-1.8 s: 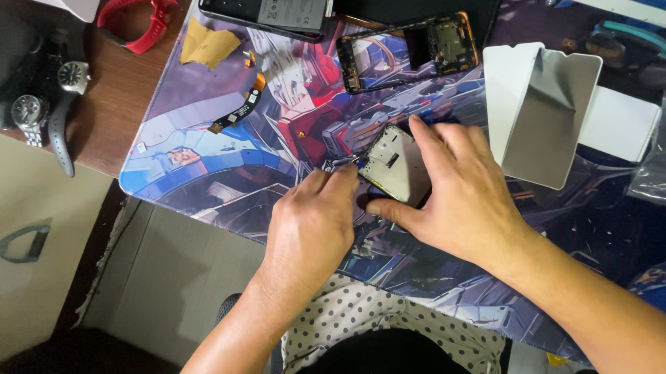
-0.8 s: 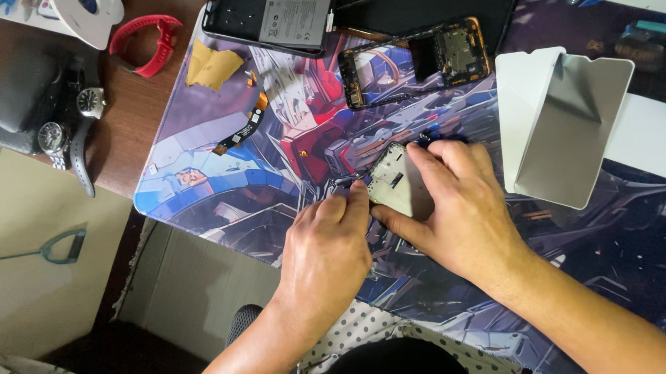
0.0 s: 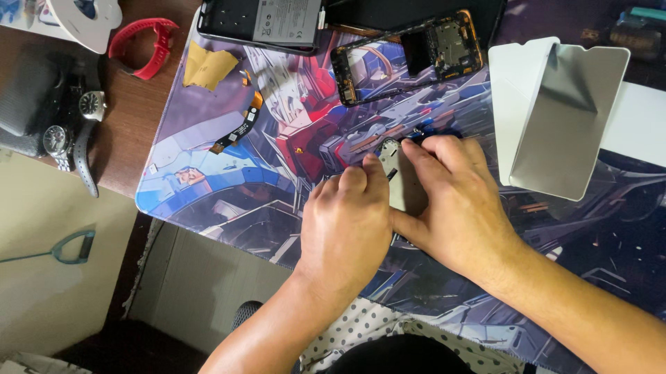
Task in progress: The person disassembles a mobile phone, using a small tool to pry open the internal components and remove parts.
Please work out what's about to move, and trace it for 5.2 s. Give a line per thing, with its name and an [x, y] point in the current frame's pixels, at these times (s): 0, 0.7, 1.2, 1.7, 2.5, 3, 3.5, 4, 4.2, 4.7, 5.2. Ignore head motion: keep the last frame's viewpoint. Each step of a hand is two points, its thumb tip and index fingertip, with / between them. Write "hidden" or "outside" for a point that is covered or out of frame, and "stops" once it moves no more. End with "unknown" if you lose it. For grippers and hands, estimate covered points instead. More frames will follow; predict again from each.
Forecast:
left hand: [369, 202]/[367, 160] [366, 204]/[368, 163] [371, 199]/[370, 160] [374, 200]/[367, 163] [379, 193]/[374, 168] [381, 178]/[380, 160] [375, 179]/[383, 148] [359, 180]/[376, 147] [351, 165]/[374, 142] [353, 157]/[387, 140] [359, 155]/[391, 140]

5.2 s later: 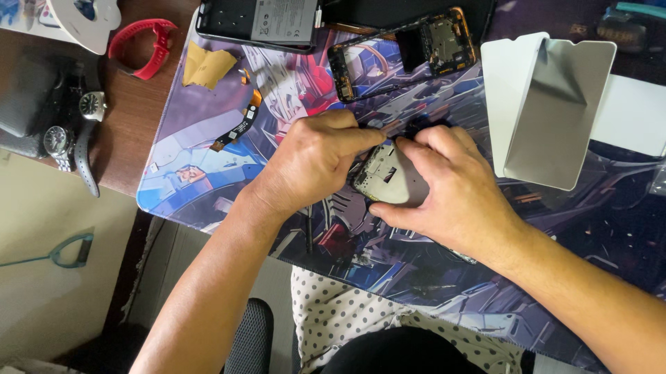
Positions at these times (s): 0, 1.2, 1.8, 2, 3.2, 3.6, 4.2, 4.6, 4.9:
phone chassis with silver backplate: [394, 180] [394, 177] [390, 179] [389, 179] [383, 183] [384, 182] [383, 182] [377, 185] [359, 205]
blue plastic pry tool: [386, 141] [385, 140] [386, 141] [384, 142] [380, 140] [379, 143] [380, 140] [384, 143] [347, 138]
left hand: [353, 149]/[384, 133] [366, 141]/[377, 130] [370, 143]/[380, 132] [368, 141]/[376, 132] [368, 138]/[377, 129] [368, 138]/[377, 131] [367, 136]/[375, 130] [372, 140]/[380, 134] [340, 150]/[351, 134]

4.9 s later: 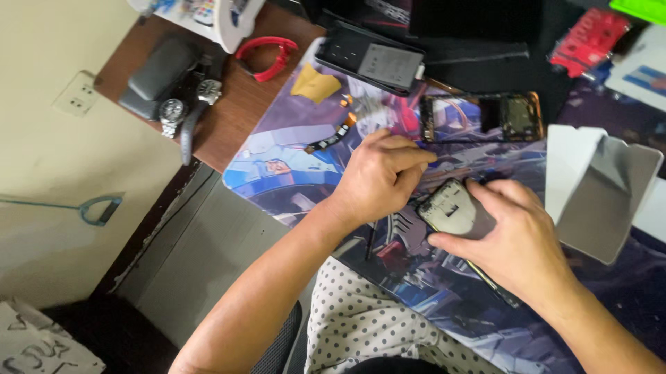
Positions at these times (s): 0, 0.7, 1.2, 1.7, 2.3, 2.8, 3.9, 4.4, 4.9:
phone chassis with silver backplate: [461, 220] [519, 224] stops
small black case with red lining: [163, 68] [234, 52] [286, 141] [295, 146] [294, 142] [275, 144] [238, 116] [204, 106] [204, 106]
textured black manicure case with metal rim: [144, 102] [144, 102] [144, 102] [144, 102] [144, 102] [144, 102] [177, 66] [249, 153] [273, 154]
left hand: [419, 170]/[434, 158] [253, 84]/[226, 55] [327, 172]/[303, 138] [329, 173]/[310, 145] [312, 150]/[305, 130] [260, 126]/[259, 118] [213, 85]/[181, 55] [317, 188]/[289, 144] [324, 184]/[298, 150]
right hand: [435, 241]/[470, 184] [333, 170]/[342, 120] [350, 161]/[352, 113] [349, 158]/[350, 109] [352, 155]/[349, 107] [356, 157]/[356, 107] [299, 117]/[278, 95] [385, 78]/[368, 55] [346, 181]/[343, 166]

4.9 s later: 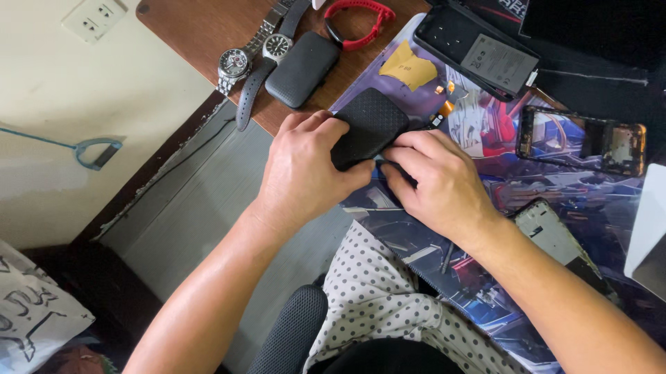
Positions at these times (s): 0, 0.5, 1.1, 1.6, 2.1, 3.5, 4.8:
textured black manicure case with metal rim: [364, 128] [362, 129] [359, 127] [329, 123] [324, 122] [315, 110] [318, 107]
left hand: [363, 170]/[342, 131] [351, 176]/[339, 126] [351, 175]/[338, 130] [298, 98]/[294, 93] [275, 92]/[265, 74] [341, 159]/[337, 161] [335, 160]/[336, 148]
right hand: [388, 170]/[389, 155] [383, 173]/[376, 156] [371, 159]/[385, 110] [373, 156]/[396, 90] [377, 154]/[394, 103] [374, 159]/[378, 128] [378, 157]/[375, 132]

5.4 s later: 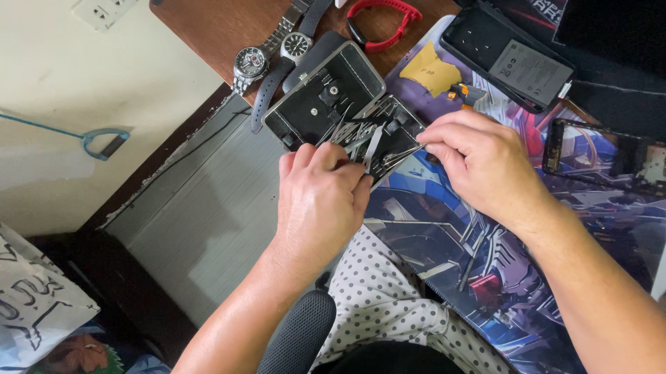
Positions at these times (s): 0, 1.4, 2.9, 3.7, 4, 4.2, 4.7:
phone chassis with silver backplate: [586, 250] [586, 250] [536, 241] stops
textured black manicure case with metal rim: [346, 118] [365, 112] stops
thin metal manicure tool: [371, 148] [396, 158] [501, 205] [500, 211] stops
left hand: [369, 178]/[364, 171] [382, 161]/[376, 156] [474, 233]/[497, 207] [474, 235]/[497, 211] [475, 238]/[503, 212] [471, 239]/[496, 208] [469, 242]/[496, 210]
right hand: [430, 147]/[425, 137] [398, 164]/[400, 167] [493, 241]/[537, 185] [491, 240]/[539, 196] stops

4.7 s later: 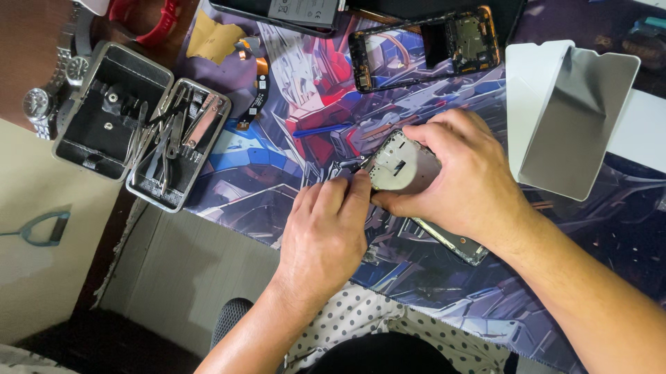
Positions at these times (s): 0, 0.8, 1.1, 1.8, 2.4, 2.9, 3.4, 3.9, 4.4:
left hand: [354, 211]/[362, 169] [359, 212]/[367, 170] [361, 209]/[366, 168] [363, 206]/[370, 165] [370, 204]/[372, 163] [370, 203]/[371, 164] [375, 196]/[375, 165] [378, 199]/[375, 166] [374, 191]/[376, 159]

